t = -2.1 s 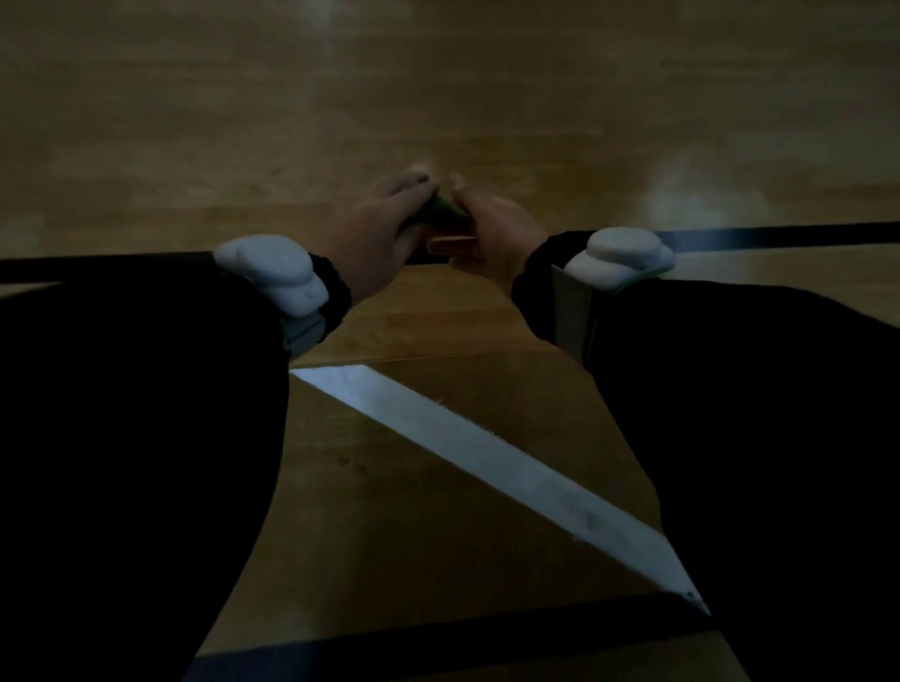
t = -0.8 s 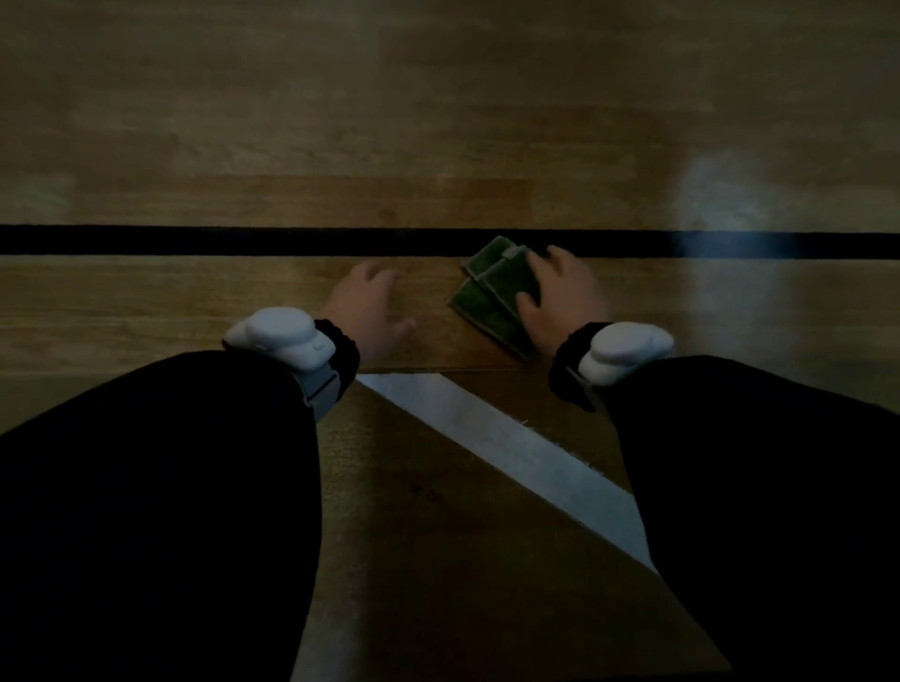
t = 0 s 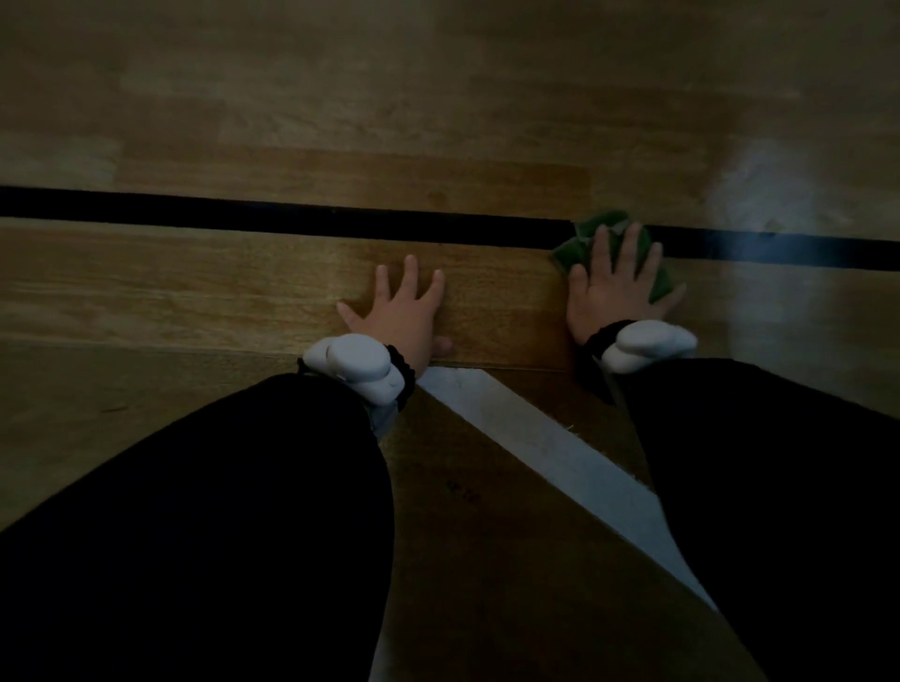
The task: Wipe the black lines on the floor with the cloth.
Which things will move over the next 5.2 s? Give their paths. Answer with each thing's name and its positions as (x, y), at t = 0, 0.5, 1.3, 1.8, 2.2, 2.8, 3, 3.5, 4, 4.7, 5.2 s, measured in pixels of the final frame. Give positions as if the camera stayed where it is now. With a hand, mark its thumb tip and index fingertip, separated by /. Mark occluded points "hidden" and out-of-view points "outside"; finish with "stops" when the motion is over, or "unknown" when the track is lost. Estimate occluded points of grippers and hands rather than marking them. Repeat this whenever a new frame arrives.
folded green cloth: (612, 259) (477, 285) (532, 260) (402, 316) (471, 246) (302, 337) (296, 329) (189, 245) (303, 284) (283, 169) (408, 159)
left hand: (445, 337)/(441, 264) (391, 363)/(376, 264) (305, 388)/(303, 278) (304, 389)/(301, 280) (303, 389)/(291, 272) (305, 389)/(284, 271) (356, 374)/(318, 282) (233, 239)/(196, 203) (349, 284)/(331, 233) (327, 166)/(304, 133) (453, 170)/(452, 132)
right hand: (581, 263)/(606, 225) (446, 302)/(451, 257) (501, 274)/(517, 231) (384, 335)/(376, 287) (444, 257)/(460, 216) (352, 294)/(340, 245) (371, 281)/(385, 238) (368, 283)/(387, 234) (366, 271)/(384, 223) (411, 220)/(442, 169) (411, 214)/(460, 173)

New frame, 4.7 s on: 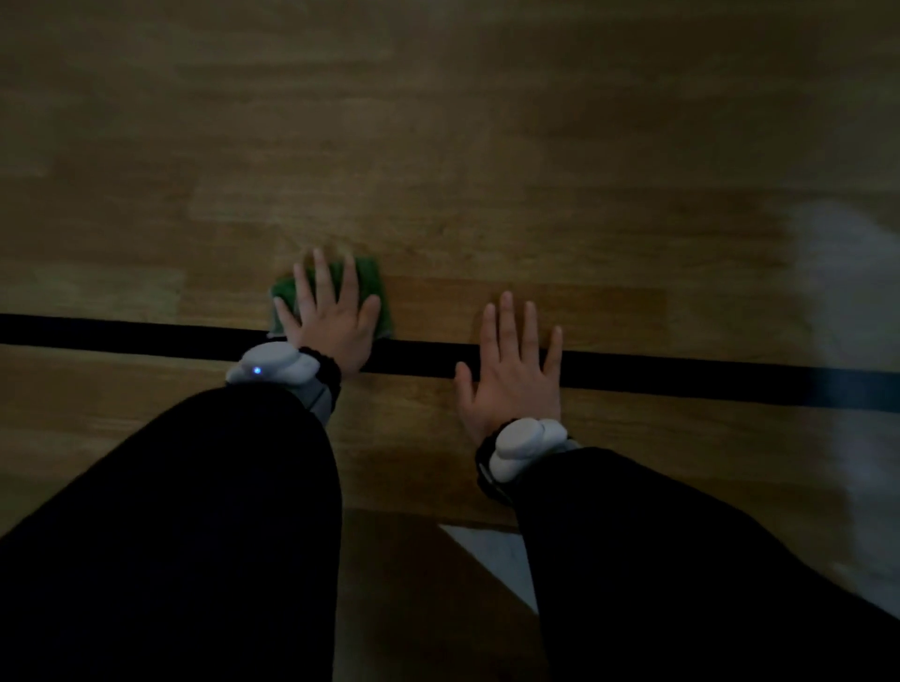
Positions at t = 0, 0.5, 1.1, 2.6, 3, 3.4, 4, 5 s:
folded green cloth: (330, 298) (457, 283) (303, 246) (300, 309) (192, 347) (344, 444) (314, 435) (230, 532)
left hand: (373, 294)/(352, 257) (506, 297)/(505, 251) (334, 236)/(315, 213) (327, 309)/(313, 270) (225, 343)/(199, 315) (374, 471)/(359, 399) (340, 447)/(332, 392) (268, 536)/(249, 477)
right hand: (460, 356)/(494, 298) (460, 355)/(514, 300) (458, 357)/(506, 298) (465, 355)/(511, 295) (460, 356)/(505, 298) (462, 357)/(507, 299) (392, 482)/(410, 413) (415, 484)/(424, 416)

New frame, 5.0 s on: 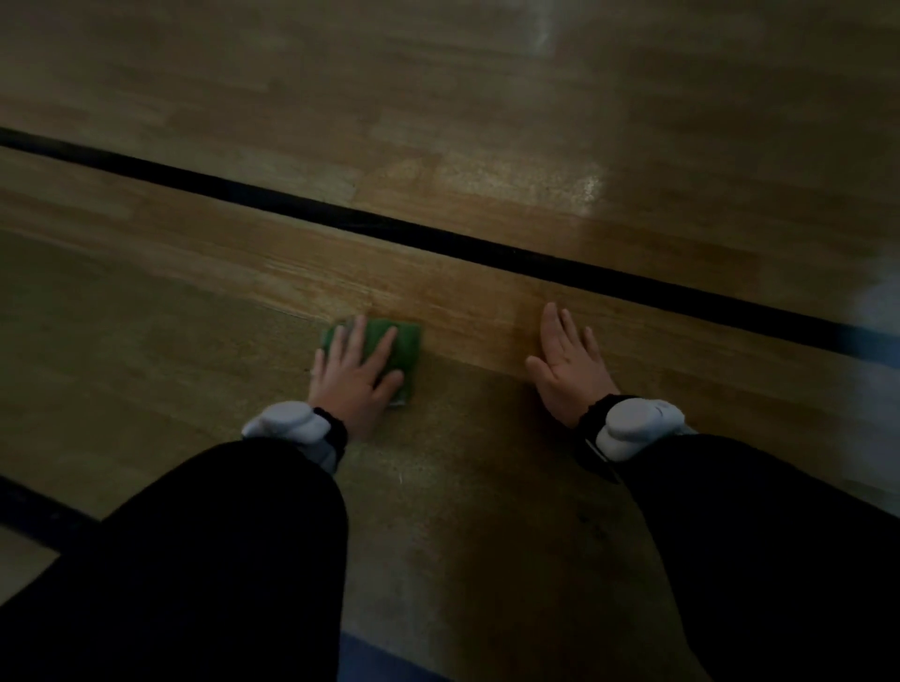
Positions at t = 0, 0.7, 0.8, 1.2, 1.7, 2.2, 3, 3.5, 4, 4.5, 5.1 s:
folded green cloth: (370, 360) (438, 421) (469, 386) (438, 399) (358, 530) (464, 382) (355, 493) (465, 433) (420, 580) (419, 578) (472, 463)
left hand: (400, 369)/(391, 324) (318, 457)/(286, 371) (296, 494)/(282, 386) (294, 494)/(290, 385) (296, 484)/(281, 390) (247, 566)/(222, 476) (264, 483)/(257, 423) (353, 450)/(351, 391) (391, 443)/(397, 385) (397, 450)/(405, 393) (401, 455)/(408, 401)
right hand: (531, 352)/(547, 303) (405, 466)/(380, 421) (429, 416)/(411, 372) (398, 440)/(395, 377) (340, 588)/(305, 541) (421, 403)/(423, 353) (334, 524)/(319, 459) (436, 462)/(437, 397) (412, 641)/(396, 565) (416, 629)/(393, 561) (454, 494)/(442, 430)

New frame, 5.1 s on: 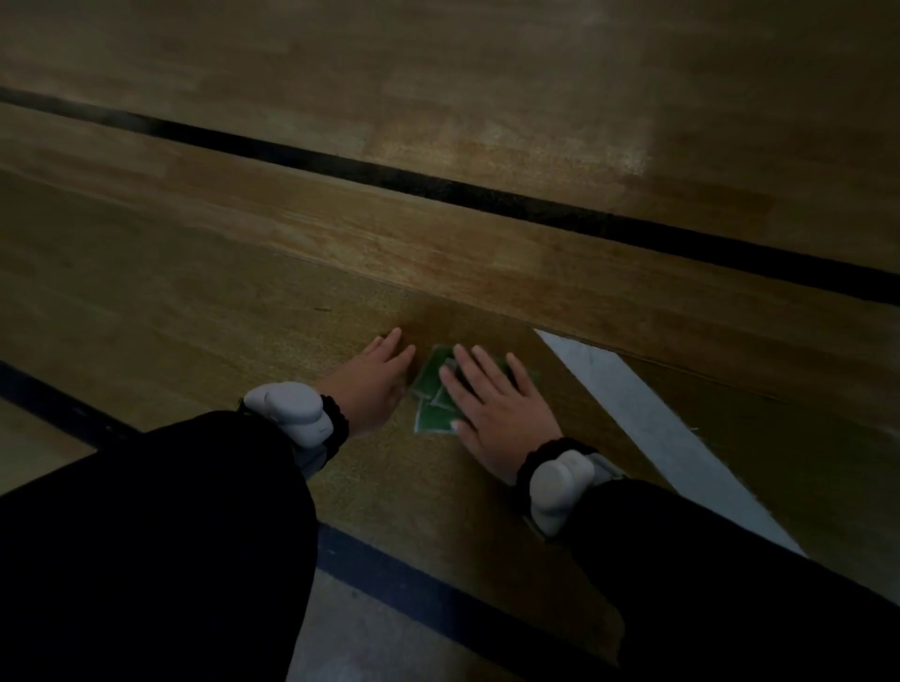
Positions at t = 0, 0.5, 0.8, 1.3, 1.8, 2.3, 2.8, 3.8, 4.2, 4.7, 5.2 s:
folded green cloth: (468, 391) (573, 316) (572, 313) (513, 332) (363, 510) (474, 348) (450, 384) (305, 165) (184, 144) (158, 71) (150, 102)
left hand: (403, 382)/(413, 336) (404, 391)/(415, 337) (355, 408)/(362, 319) (323, 412)/(333, 326) (321, 412)/(326, 336) (321, 412)/(326, 338) (326, 412)/(328, 343) (248, 127)/(252, 108) (148, 115)/(168, 105) (129, 58)/(163, 60) (112, 82)/(145, 90)
right hand: (450, 417)/(441, 360) (549, 332)/(564, 284) (548, 329)/(564, 284) (489, 351)/(499, 301) (368, 563)/(346, 504) (460, 369)/(453, 319) (435, 403)/(422, 358) (261, 109)/(291, 140) (156, 113)/(202, 137) (133, 42)/(186, 74) (145, 94)/(165, 107)

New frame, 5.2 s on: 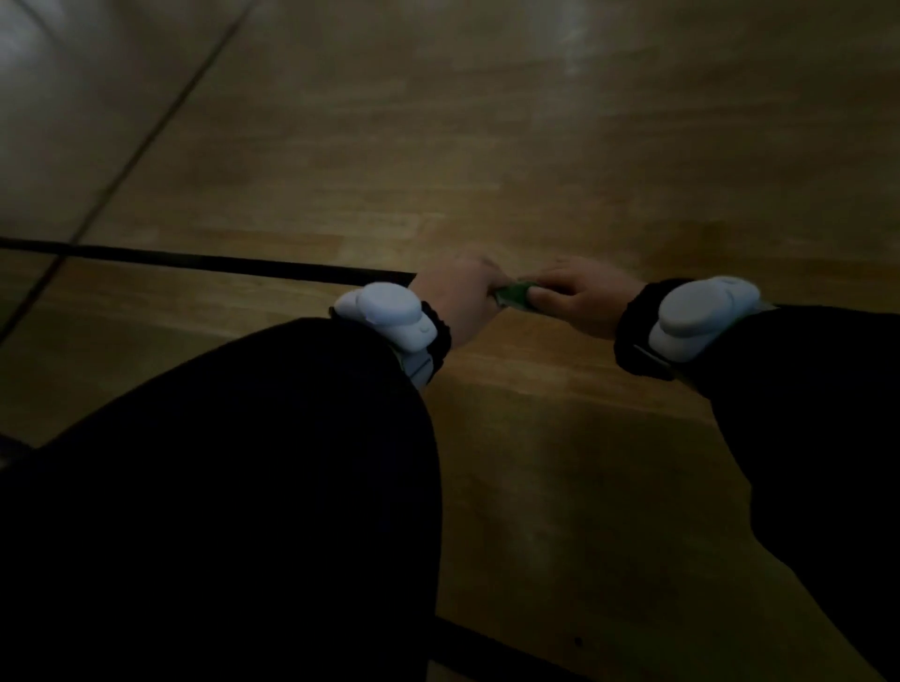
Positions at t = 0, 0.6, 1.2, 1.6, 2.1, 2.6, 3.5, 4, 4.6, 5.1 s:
folded green cloth: (520, 295) (578, 361) (582, 318) (498, 370) (575, 302) (462, 358) (565, 358) (505, 444) (571, 387) (449, 509)
left hand: (504, 288)/(511, 284) (500, 408)/(501, 334) (486, 412)/(492, 337) (467, 416)/(455, 343) (421, 433)/(424, 358) (421, 432)/(417, 362) (427, 430)/(419, 365) (454, 426)/(449, 378) (440, 435)/(439, 386) (430, 428)/(441, 377)
right hand: (522, 290)/(511, 292) (561, 375)/(552, 340) (552, 331)/(559, 299) (476, 387)/(469, 354) (544, 311)/(554, 284) (439, 376)/(435, 343) (540, 373)/(540, 339) (487, 465)/(473, 426) (544, 404)/(543, 366) (440, 540)/(413, 505)

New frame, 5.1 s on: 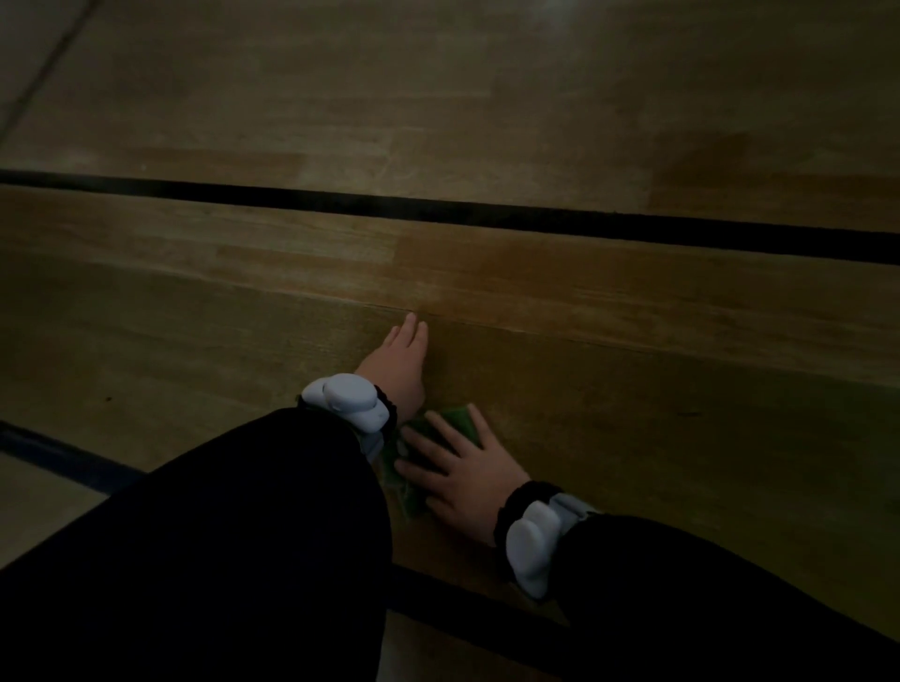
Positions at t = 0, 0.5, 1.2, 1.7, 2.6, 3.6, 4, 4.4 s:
folded green cloth: (433, 458) (472, 348) (335, 480) (370, 333) (312, 490) (266, 171) (254, 251) (256, 244)
left hand: (411, 369)/(423, 312) (354, 392)/(364, 335) (295, 434)/(285, 379) (274, 450)/(263, 400) (273, 392)/(269, 352) (256, 147)/(268, 135) (244, 231)/(258, 222) (274, 261)/(292, 225)
right hand: (423, 492)/(392, 455) (455, 369)/(437, 330) (320, 516)/(287, 487) (356, 358)/(336, 326) (313, 504)/(284, 495) (248, 209)/(229, 159) (254, 278)/(228, 237) (292, 267)/(307, 226)

